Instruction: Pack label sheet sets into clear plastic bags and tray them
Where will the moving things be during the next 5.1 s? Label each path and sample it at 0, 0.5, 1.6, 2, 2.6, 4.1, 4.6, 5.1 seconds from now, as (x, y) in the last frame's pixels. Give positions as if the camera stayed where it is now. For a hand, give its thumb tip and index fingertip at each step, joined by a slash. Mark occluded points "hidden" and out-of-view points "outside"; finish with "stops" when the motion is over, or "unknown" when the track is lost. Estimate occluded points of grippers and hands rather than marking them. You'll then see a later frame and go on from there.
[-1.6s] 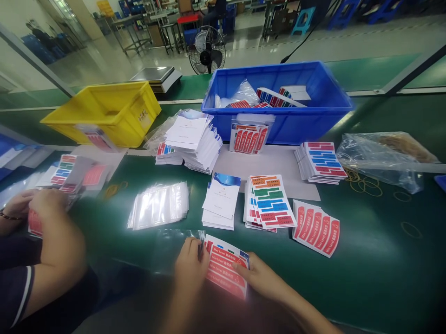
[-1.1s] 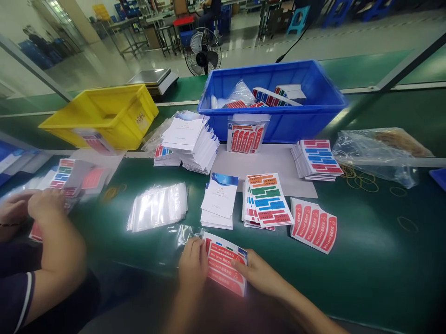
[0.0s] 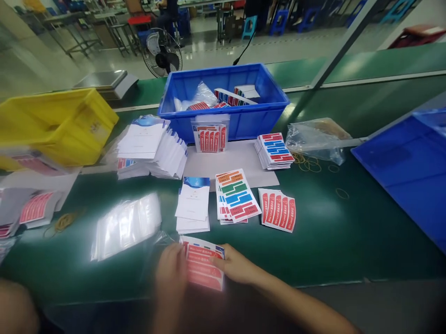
label sheet set with red top sheet: (203, 263) (203, 264) (201, 266) (193, 271) (184, 264) hidden (211, 134) (210, 137)
clear plastic bag: (160, 250) (162, 253) (157, 259) (165, 260) (186, 262) hidden (211, 130) (210, 134)
left hand: (182, 251)/(184, 248) (183, 257)/(185, 255) (182, 266)/(186, 268) (180, 272)/(184, 273) (201, 279)/(210, 279) (196, 270)/(198, 276) unknown
right hand: (205, 261)/(206, 266) (206, 261)/(204, 267) (202, 260)/(196, 266) (200, 280)/(198, 268) (197, 262)/(204, 262) (208, 270)/(208, 283) (214, 113)/(212, 104) (191, 225)/(182, 215)

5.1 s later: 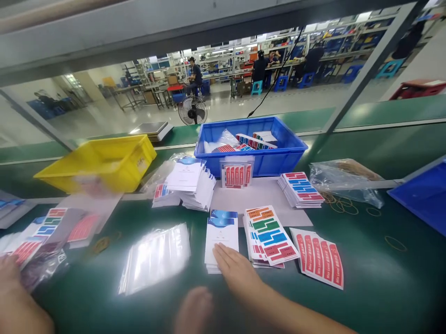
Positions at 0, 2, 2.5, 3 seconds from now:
white and blue card: (222, 236) hidden hidden (269, 328)
multicolored label sheet: (272, 235) (272, 235) (270, 238) (245, 314)
right hand: (221, 264)/(212, 250) (272, 217)/(268, 213) (275, 218)/(278, 221) (254, 287)/(260, 290)

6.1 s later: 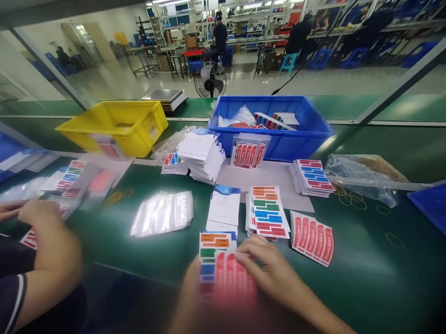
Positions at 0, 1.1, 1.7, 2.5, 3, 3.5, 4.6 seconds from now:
red label sheet: (231, 278) (218, 253) (230, 255) (227, 254) (233, 262) (260, 266) (256, 274)
clear plastic bag: (164, 212) (165, 212) (203, 232) (216, 241) (219, 260) (136, 252) (208, 251)
left hand: (202, 255)/(209, 252) (174, 222)/(176, 224) (205, 252)/(199, 264) (218, 262)/(221, 274) (221, 267)/(221, 281) (146, 268)/(147, 274) (228, 265)/(231, 273)
right hand: (242, 251)/(242, 261) (225, 257)/(216, 260) (235, 254)/(232, 235) (227, 268)/(231, 282) (232, 262)/(234, 275) (257, 276)/(252, 247) (254, 273)/(243, 272)

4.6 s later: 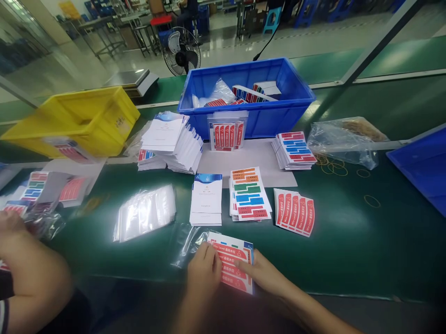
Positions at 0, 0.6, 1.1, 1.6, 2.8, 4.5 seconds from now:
red label sheet: (231, 265) (221, 267) (206, 260) (191, 253) hidden (223, 135)
clear plastic bag: (188, 246) (190, 252) (190, 251) (191, 250) hidden (223, 131)
left hand: (213, 253)/(216, 260) (210, 259)/(215, 270) unknown
right hand: (233, 260)/(227, 258) (227, 251)/(214, 252) (227, 267)/(223, 254) (205, 303)/(201, 256) (227, 269)/(222, 271) (197, 228)/(194, 200)

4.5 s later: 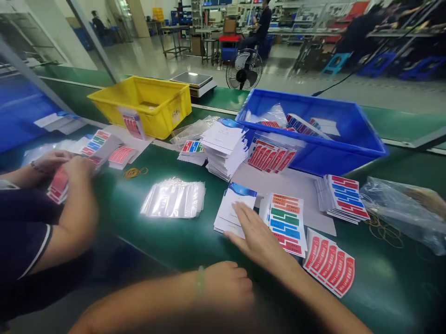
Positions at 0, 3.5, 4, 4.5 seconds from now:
white and blue card: (236, 206) hidden (248, 281) (244, 293)
multicolored label sheet: (286, 224) hidden (231, 266) (221, 241)
red label sheet: (330, 264) (330, 264) (332, 264) (224, 274)
right hand: (227, 235)/(231, 207) (349, 248)/(351, 242) (359, 255)/(362, 269) (245, 253)/(248, 264)

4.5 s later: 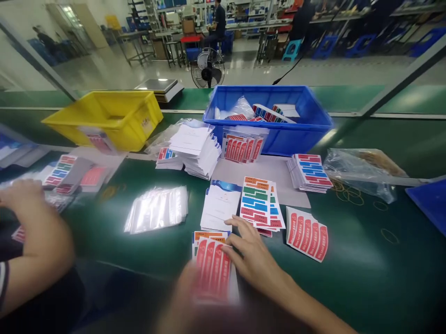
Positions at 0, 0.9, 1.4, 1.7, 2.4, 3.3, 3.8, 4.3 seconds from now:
red label sheet: (213, 270) (203, 255) (206, 260) (212, 253) (210, 244) (228, 246) (244, 255) (239, 271)
clear plastic bag: (158, 209) (156, 208) (157, 208) (149, 206) (193, 218) (170, 238) (178, 242) (203, 242)
clear plastic bag: hidden hidden hidden hidden (189, 217) (158, 240) (161, 246) (161, 246)
left hand: (201, 257)/(211, 256) (174, 219)/(174, 221) (174, 222)/(177, 226) (165, 215)/(159, 224) (208, 243)/(213, 245) (167, 247)/(169, 261) (188, 253)/(191, 261) (213, 255)/(215, 266)
right hand: (225, 245)/(230, 255) (213, 255)/(207, 255) (217, 255)/(212, 260) (222, 248)/(219, 223) (213, 239)/(212, 249) (235, 250)/(234, 235) (247, 258)/(237, 248) (240, 262)/(234, 264)

